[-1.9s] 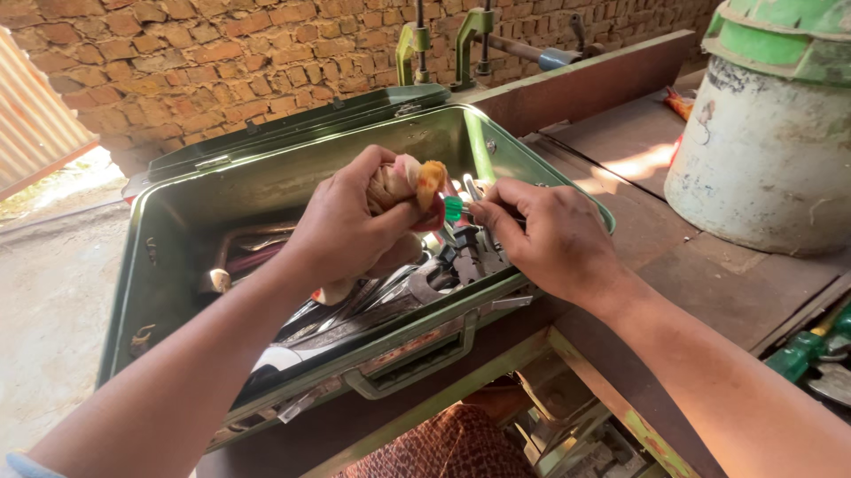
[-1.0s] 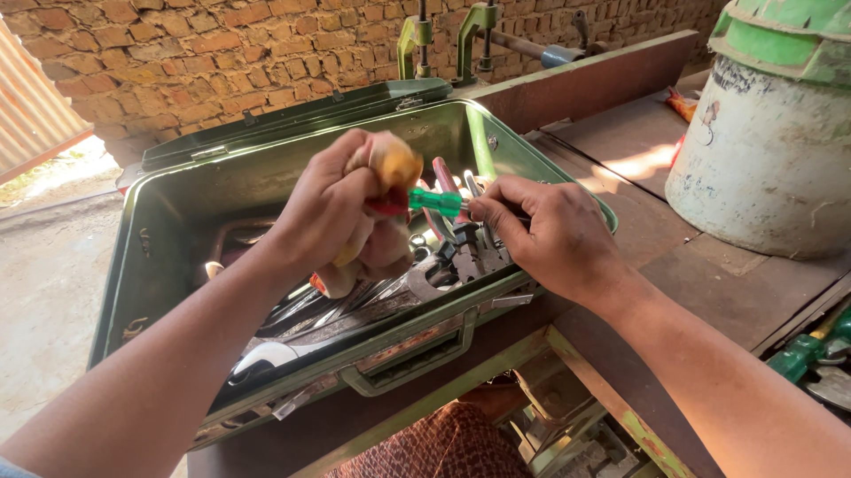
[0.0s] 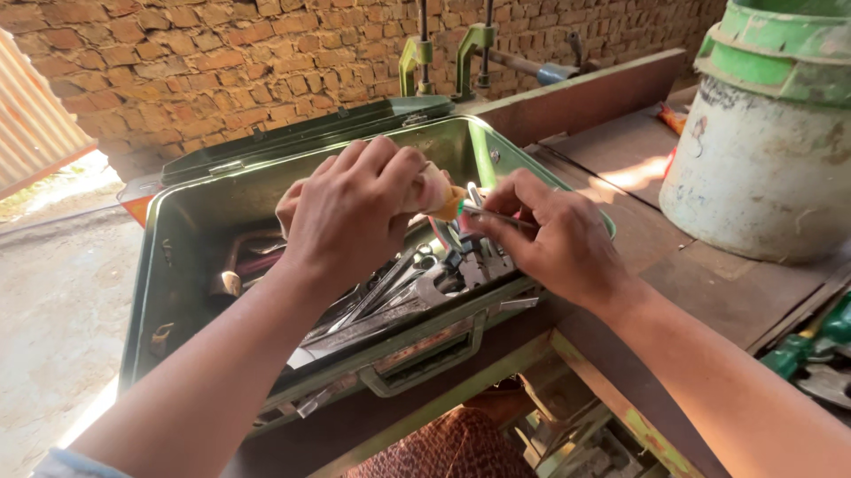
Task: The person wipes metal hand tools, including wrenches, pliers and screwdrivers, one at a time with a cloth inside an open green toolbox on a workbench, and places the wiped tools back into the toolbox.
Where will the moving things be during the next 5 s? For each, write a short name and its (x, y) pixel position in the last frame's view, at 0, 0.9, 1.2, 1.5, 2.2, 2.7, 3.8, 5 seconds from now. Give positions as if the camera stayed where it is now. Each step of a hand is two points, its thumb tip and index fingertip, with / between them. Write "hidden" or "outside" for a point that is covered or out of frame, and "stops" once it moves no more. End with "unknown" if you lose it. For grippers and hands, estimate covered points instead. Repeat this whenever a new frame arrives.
orange, red and cream cloth: (425, 193) (389, 141) (399, 144) (316, 157) (386, 268) (375, 149) (428, 195) (311, 182)
green-handled screwdriver: (464, 208) (419, 220) (421, 199) (424, 175) (429, 226) (443, 184) (461, 187) hidden
left hand: (412, 209)/(414, 173) (423, 184)/(416, 142) (410, 182)/(408, 185) (306, 133)/(311, 128) (377, 180)/(401, 208) (399, 188)/(400, 180) (422, 214)/(412, 149) (405, 201)/(409, 176)
right hand: (477, 224)/(493, 215) (445, 225)/(448, 219) (438, 198)/(434, 176) (448, 184)/(454, 187) (450, 208)/(442, 221) (448, 192)/(459, 208) (464, 155)/(473, 178) (438, 184)/(466, 198)

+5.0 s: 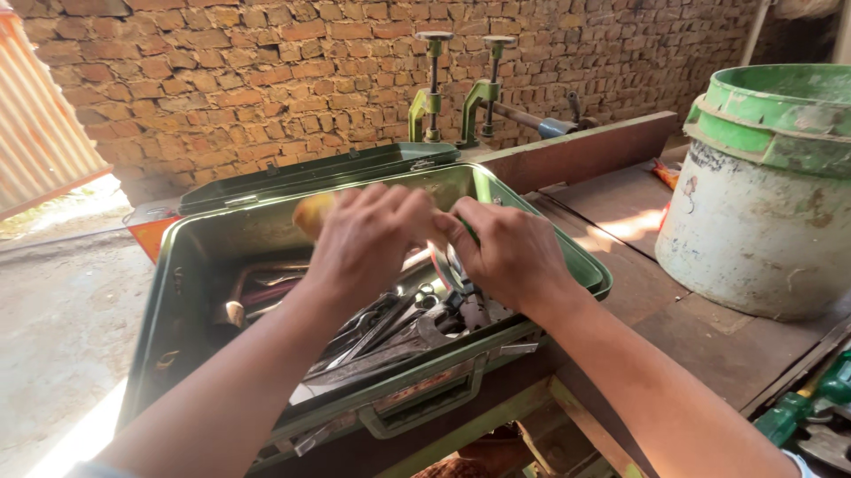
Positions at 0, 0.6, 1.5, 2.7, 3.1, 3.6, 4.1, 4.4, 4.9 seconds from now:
orange, red and cream cloth: (319, 215) (369, 182) (364, 237) (355, 231) (429, 189) (398, 189) (588, 259) (821, 308) outside
green-handled screwdriver: hidden (439, 208) (451, 222) (433, 228) (532, 219) (693, 205) outside outside outside
left hand: (409, 236)/(413, 213) (390, 211)/(409, 178) (345, 203)/(351, 187) (337, 194)/(337, 171) (446, 227)/(460, 175) (412, 223)/(427, 186) (567, 289)/(604, 227) (782, 319)/(836, 283) (829, 327)/outside
right hand: (442, 222)/(468, 236) (462, 203)/(475, 223) (430, 234)/(449, 193) (434, 247)/(448, 231) (442, 243)/(448, 240) (455, 222)/(464, 216) (810, 222)/(837, 166) outside outside

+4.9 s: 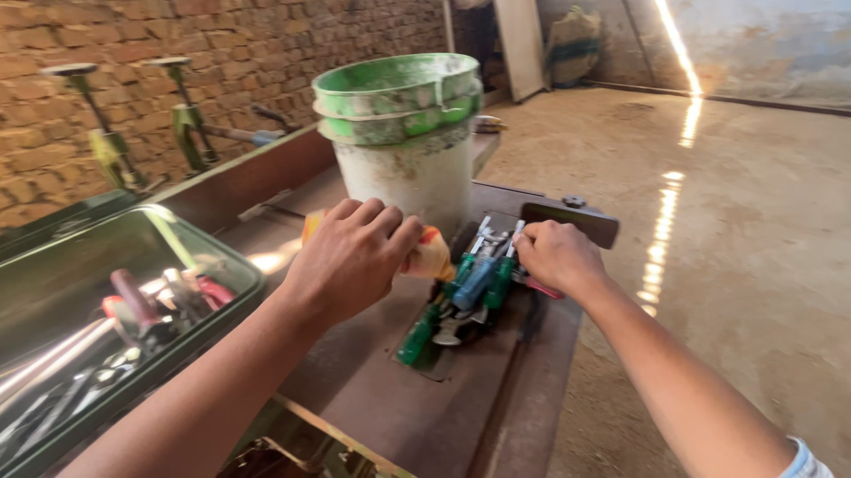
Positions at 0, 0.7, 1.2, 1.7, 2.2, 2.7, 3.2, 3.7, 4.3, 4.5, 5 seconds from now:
orange, red and cream cloth: (419, 252) outside outside outside outside outside outside outside outside outside outside
green-handled screwdriver: (504, 272) hidden hidden hidden (417, 305) stops
dark metal ring spanner: hidden hidden hidden hidden (83, 296) (77, 294) (93, 298) (91, 290) (81, 283) (106, 306) (92, 300)
left hand: (399, 258)/(413, 231) outside outside outside outside outside outside outside outside (32, 321)/(42, 293) (58, 314)/(66, 290)
right hand: (513, 235)/(520, 244) (71, 322)/(89, 308) (116, 358)/(96, 360) (61, 336)/(67, 324) (84, 312)/(129, 291) (54, 312)/(91, 291) (61, 323)/(101, 295) (77, 311)/(100, 294) (85, 293)/(121, 294) (84, 318)/(108, 298) (75, 320)/(85, 303)

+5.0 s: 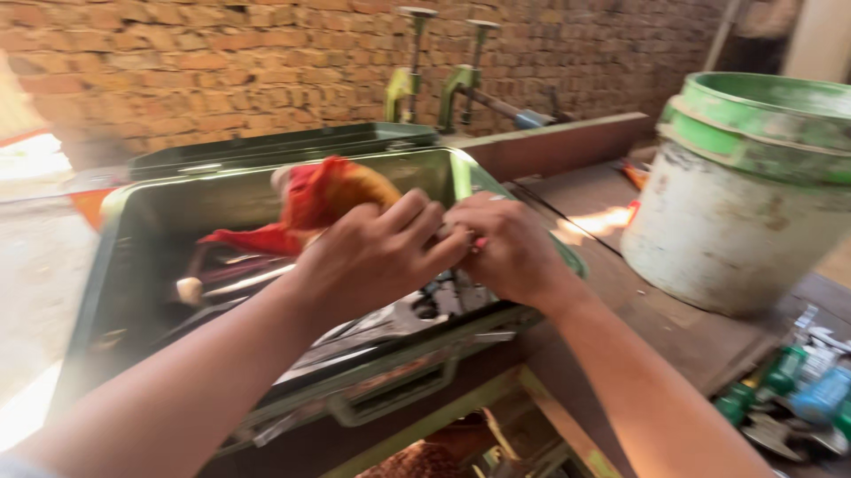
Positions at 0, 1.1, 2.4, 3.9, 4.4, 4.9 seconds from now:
orange, red and cream cloth: (326, 202) (274, 193) (325, 215) (346, 193) (355, 229) (353, 180)
dark metal ring spanner: (452, 234) (435, 229) (449, 220) (418, 230) (420, 244) (439, 204)
left hand: (425, 235)/(450, 219) (355, 208)/(377, 185) (317, 172)/(318, 146) (348, 181)/(338, 158) (348, 229)/(350, 190) (375, 183)/(314, 91)
right hand: (435, 246)/(443, 234) (448, 205)/(452, 230) (457, 218)/(479, 217) (433, 232)/(444, 264) (434, 241)/(445, 261) (446, 212)/(460, 213)

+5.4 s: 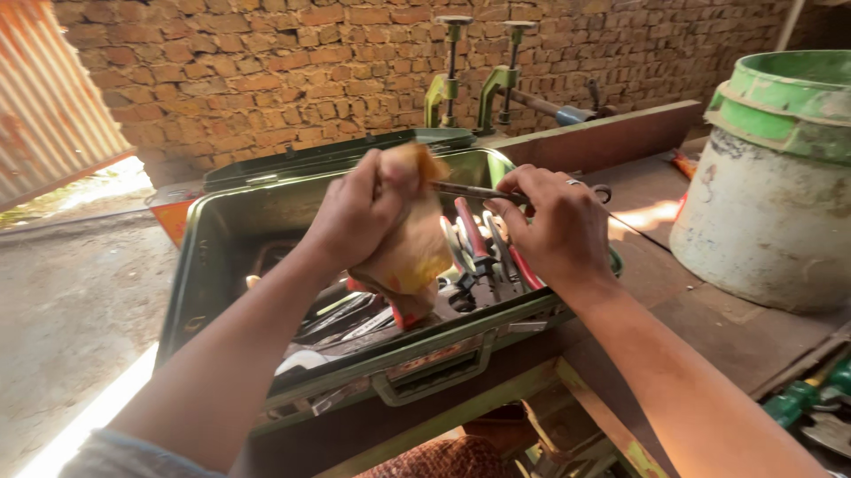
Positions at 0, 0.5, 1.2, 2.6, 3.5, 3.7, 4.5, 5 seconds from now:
orange, red and cream cloth: (406, 239) (366, 245) (354, 295) (415, 225) (434, 262) (413, 267) (403, 270) (417, 282)
dark metal ring spanner: (499, 195) (486, 202) (475, 237) (495, 214) (501, 211) (492, 211) (501, 211) (506, 220)
left hand: (404, 179)/(403, 170) (375, 166)/(346, 168) (458, 240)/(444, 230) (404, 165)/(385, 160) (393, 232)/(390, 216) (401, 247)/(379, 225) (405, 203)/(392, 205) (388, 236)/(393, 206)
right hand: (490, 202)/(506, 189) (481, 209)/(494, 201) (464, 237)/(462, 235) (481, 217)/(499, 207) (483, 217)/(499, 211) (470, 221)/(498, 215) (460, 227)/(506, 223) (459, 229)/(498, 233)

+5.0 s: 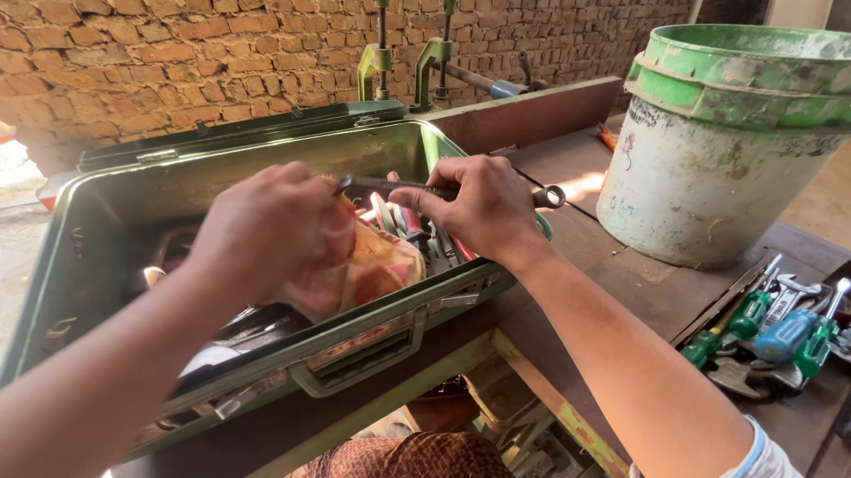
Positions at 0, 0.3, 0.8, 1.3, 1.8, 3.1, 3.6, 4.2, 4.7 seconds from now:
orange, red and cream cloth: (352, 263) (342, 269) (317, 246) (324, 263) (328, 260) (317, 248) (337, 272) (314, 249) (346, 256)
dark metal ring spanner: (441, 193) (427, 200) (448, 191) (432, 203) (431, 211) (418, 203) (422, 217) (400, 183) (350, 193)
left hand: (317, 215)/(322, 182) (318, 212)/(320, 203) (263, 151)/(265, 132) (306, 218)/(313, 189) (312, 205)/(293, 194) (311, 173)/(319, 164) (350, 217)/(318, 190) (278, 164)/(265, 165) (293, 204)/(295, 211)
right hand: (391, 203)/(434, 207) (386, 217)/(433, 211) (397, 190)/(439, 191) (395, 216)/(418, 207) (395, 222)/(426, 224) (397, 213)/(396, 206) (403, 227)/(397, 217) (405, 190)/(409, 185) (370, 194)/(374, 193)

